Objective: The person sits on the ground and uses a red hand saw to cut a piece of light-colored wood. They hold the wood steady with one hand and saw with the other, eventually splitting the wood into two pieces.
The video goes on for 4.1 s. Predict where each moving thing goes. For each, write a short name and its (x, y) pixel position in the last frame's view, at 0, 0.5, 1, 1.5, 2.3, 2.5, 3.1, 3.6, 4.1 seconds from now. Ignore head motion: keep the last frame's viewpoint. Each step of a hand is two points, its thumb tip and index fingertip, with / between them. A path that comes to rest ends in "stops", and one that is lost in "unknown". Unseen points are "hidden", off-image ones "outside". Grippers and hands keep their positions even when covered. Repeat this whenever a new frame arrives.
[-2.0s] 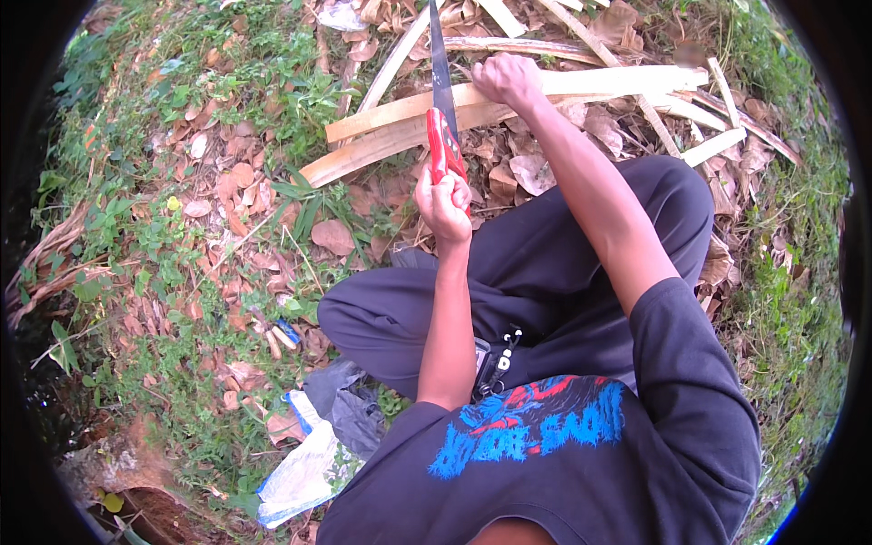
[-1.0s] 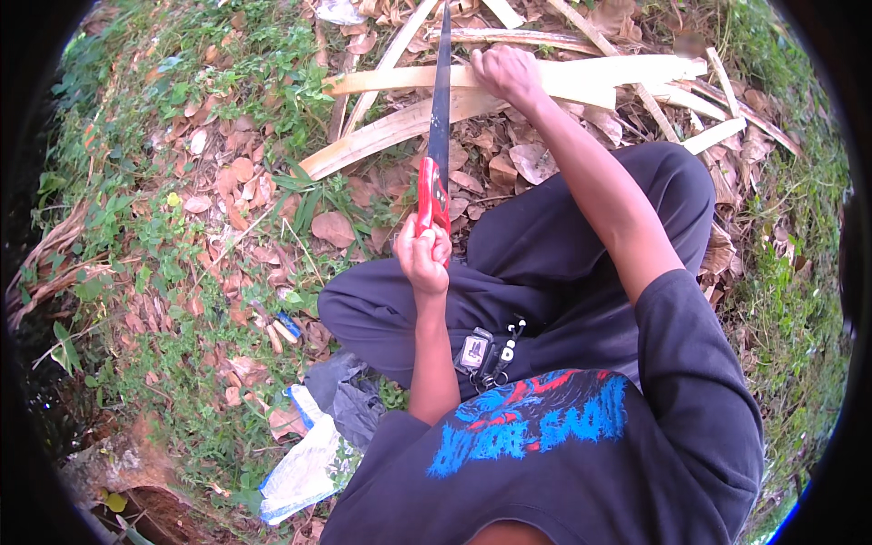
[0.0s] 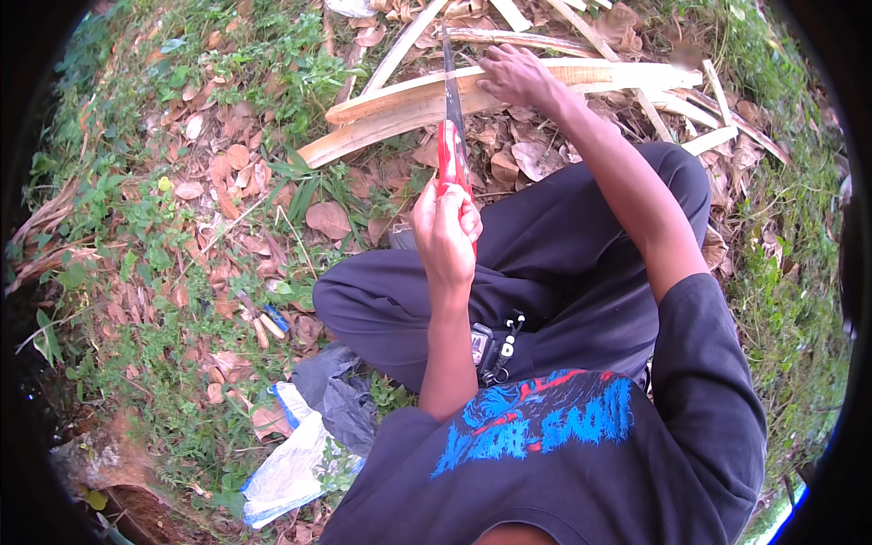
red-handled hand saw: (454, 119) (457, 117) (459, 112) (455, 103) (446, 130) (459, 120) (454, 127) (463, 113) (455, 79)
left hand: (452, 188)/(458, 202) (445, 187)/(461, 200) (449, 187)/(466, 204) (436, 173)/(455, 188) (420, 198)/(432, 215) (435, 186)/(451, 203) (425, 206)/(440, 221) (444, 178)/(458, 195) (433, 132)/(451, 128)
right hand: (476, 81)/(484, 64) (470, 50)/(490, 64) (466, 52)/(493, 72) (481, 55)/(491, 73) (485, 96)/(475, 68) (477, 54)/(497, 61) (480, 69)/(493, 85) stops

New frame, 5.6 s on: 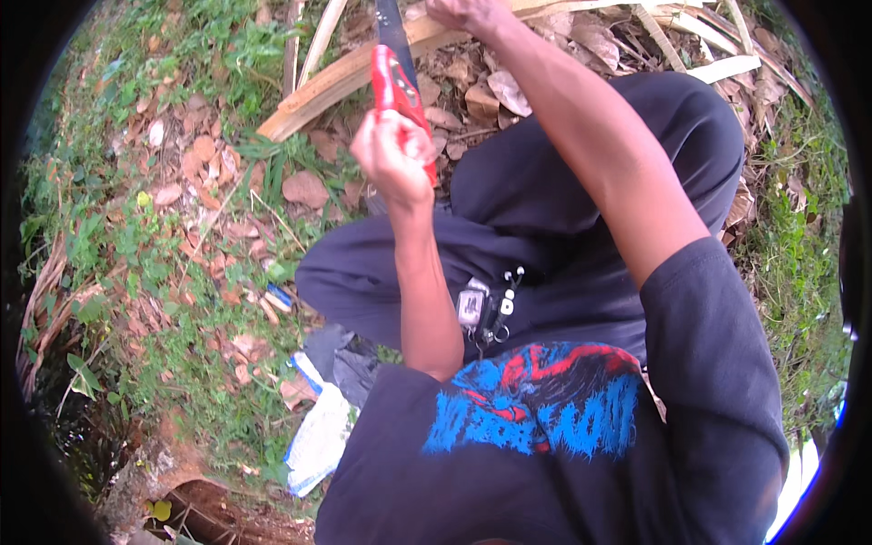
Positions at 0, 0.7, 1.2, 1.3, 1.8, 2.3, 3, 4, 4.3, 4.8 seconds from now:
red-handled hand saw: (392, 41) (412, 75) (384, 14) (410, 74) (390, 19) (409, 66) (398, 30) (406, 133) (392, 41) (393, 46)
left hand: (395, 131)/(399, 111) (412, 176)/(413, 142) (383, 97)/(400, 94) (414, 169)/(416, 139) (397, 99)/(413, 93) (415, 167)/(415, 141) (412, 108)/(426, 111) (392, 255)/(421, 260) (387, 115)/(409, 133) (384, 127)/(410, 140)
right hand: (433, 4)/(450, 13) (442, 3)/(456, 12) outside/(438, 1) (441, 2)/(454, 9) outside/(451, 4) outside/(460, 6) outside/(456, 5) outside outside outside

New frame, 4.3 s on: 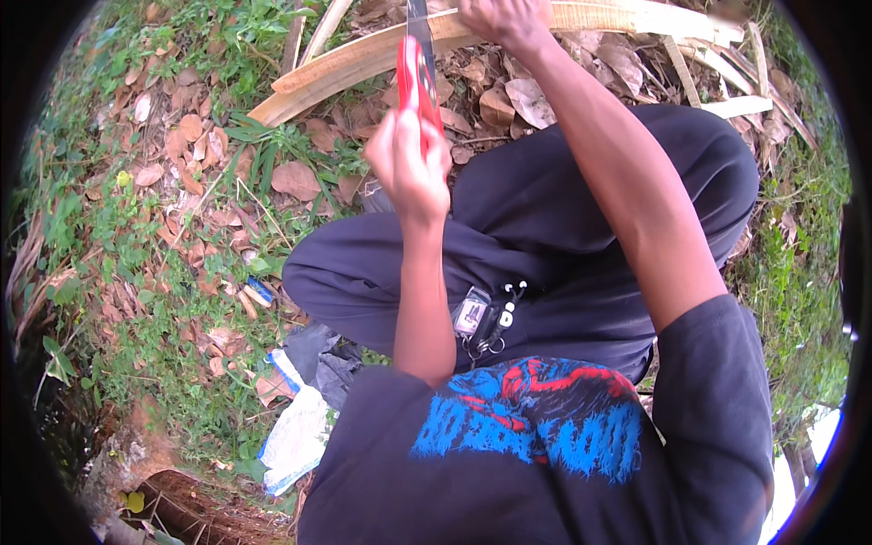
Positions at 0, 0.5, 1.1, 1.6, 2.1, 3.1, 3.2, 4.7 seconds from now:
red-handled hand saw: (420, 33) (421, 39) (424, 114) (424, 91) (422, 105) (409, 74) (410, 73) outside
left hand: (403, 114)/(425, 136) (399, 128)/(426, 145) (403, 241)/(433, 253) (397, 217)/(424, 231) (413, 225)/(432, 237) (404, 219)/(407, 207) (403, 219)/(406, 210) (88, 121)/(136, 98)
right hand: outside outside outside/(486, 12) (445, 3)/outside outside outside outside (454, 12)/outside

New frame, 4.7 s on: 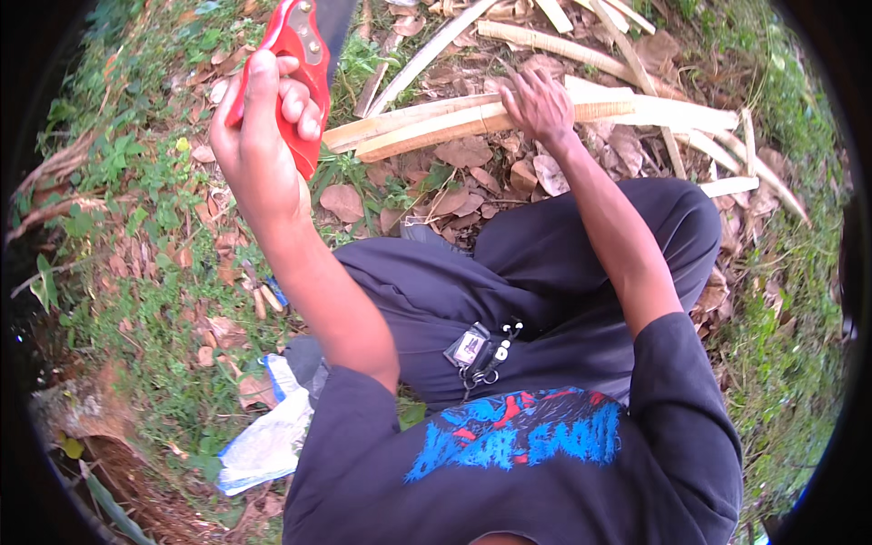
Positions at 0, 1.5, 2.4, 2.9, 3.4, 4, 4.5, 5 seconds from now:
red-handled hand saw: (324, 20) (343, 120) (343, 120) (343, 120) (343, 120) (343, 120) (343, 120) (342, 113)
light wooden plank with one brown side: (488, 117) (474, 142) (487, 139) (480, 153) (476, 153) (477, 104) (486, 103) (506, 99)
left hand: (268, 71)/(298, 80) (424, 182)/(388, 149) (440, 172)/(422, 141) (463, 169)/(424, 159) (462, 168)/(423, 162) (457, 124)/(436, 96) (445, 117)/(424, 91) (388, 179)/(366, 162)
right hand: (498, 97)/(513, 80) (514, 160)/(530, 104) (521, 149)/(536, 115) (498, 155)/(531, 133) (492, 151)/(536, 138) (500, 85)/(535, 94) (522, 115)/(528, 88) (530, 108)/(527, 88)

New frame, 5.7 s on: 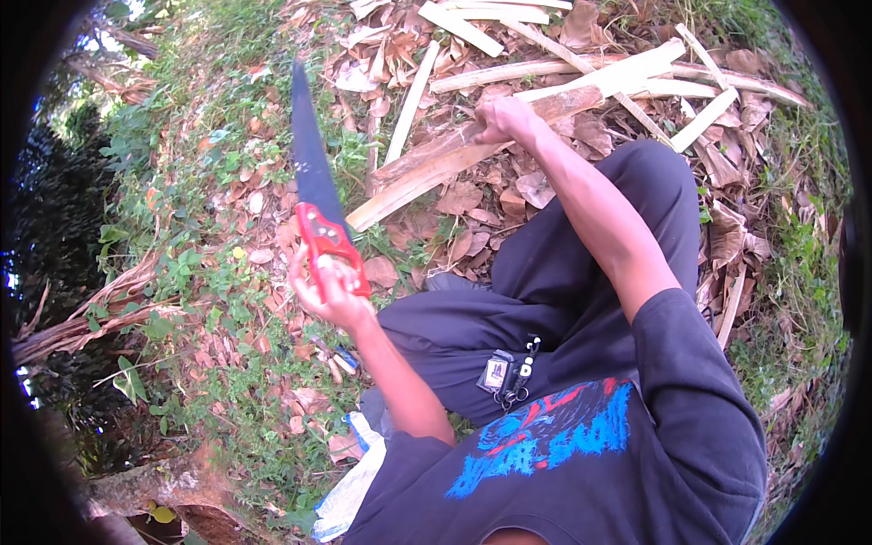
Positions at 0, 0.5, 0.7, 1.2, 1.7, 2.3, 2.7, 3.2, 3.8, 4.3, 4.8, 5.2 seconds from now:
red-handled hand saw: (316, 188) (446, 147) (447, 146) (459, 163) (444, 151) (464, 230) stops
left hand: (325, 257)/(308, 246) (430, 213)/(435, 202) (436, 207)/(440, 196) (456, 231)/(460, 219) (424, 214)/(428, 202) (462, 316)/(460, 296) (454, 316)/(445, 288) (448, 314)/(439, 282) (451, 313)/(458, 314) (470, 310)/(466, 305) (478, 308)/(476, 303) (478, 308)/(476, 303)
right hand: (483, 130)/(488, 120) (477, 105)/(499, 113) (479, 103)/(500, 114) (485, 104)/(501, 117) (489, 105)/(496, 109) (499, 107)/(499, 113) (485, 100)/(500, 114) (488, 103)/(500, 114) (482, 98)/(494, 108) (483, 105)/(493, 108) (479, 112)/(495, 112) (477, 113)/(493, 108)

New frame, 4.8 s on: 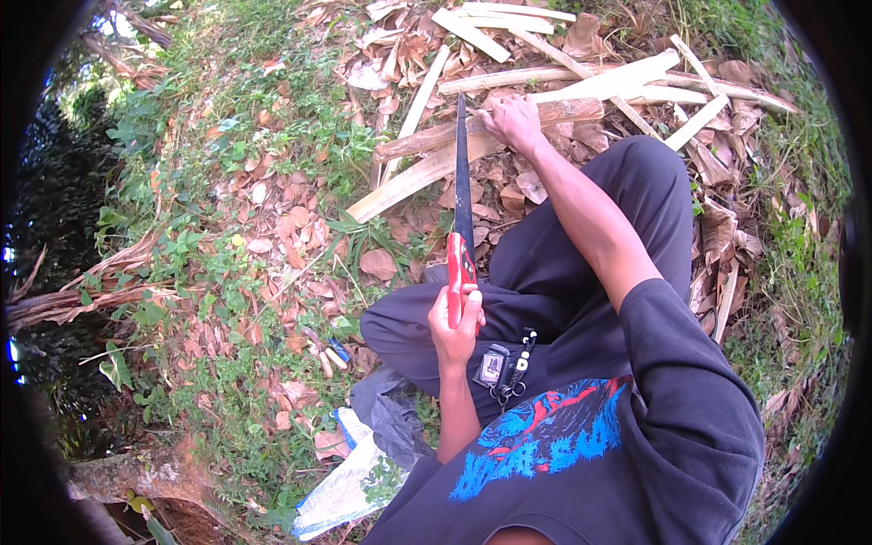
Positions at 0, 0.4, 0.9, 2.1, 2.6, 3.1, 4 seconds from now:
red-handled hand saw: (462, 213) (462, 213) (463, 213) (452, 217) (397, 188) (379, 122) (435, 157)
light wooden plank with one brown side: (480, 124) (479, 124) (479, 124) (475, 134) (479, 133) (478, 137) (476, 145)
left hand: (477, 293)/(474, 289) (476, 293)/(475, 289) (477, 293)/(475, 291) (459, 291)/(463, 295) (318, 234)/(357, 205) (293, 91)/(331, 91) (429, 218)/(448, 222)
right hand: (484, 114)/(498, 115) (482, 115)/(496, 111) (481, 115)/(497, 110) (489, 144)/(474, 108) (485, 145)/(477, 116) (485, 145)/(478, 111) (475, 123)/(487, 114)

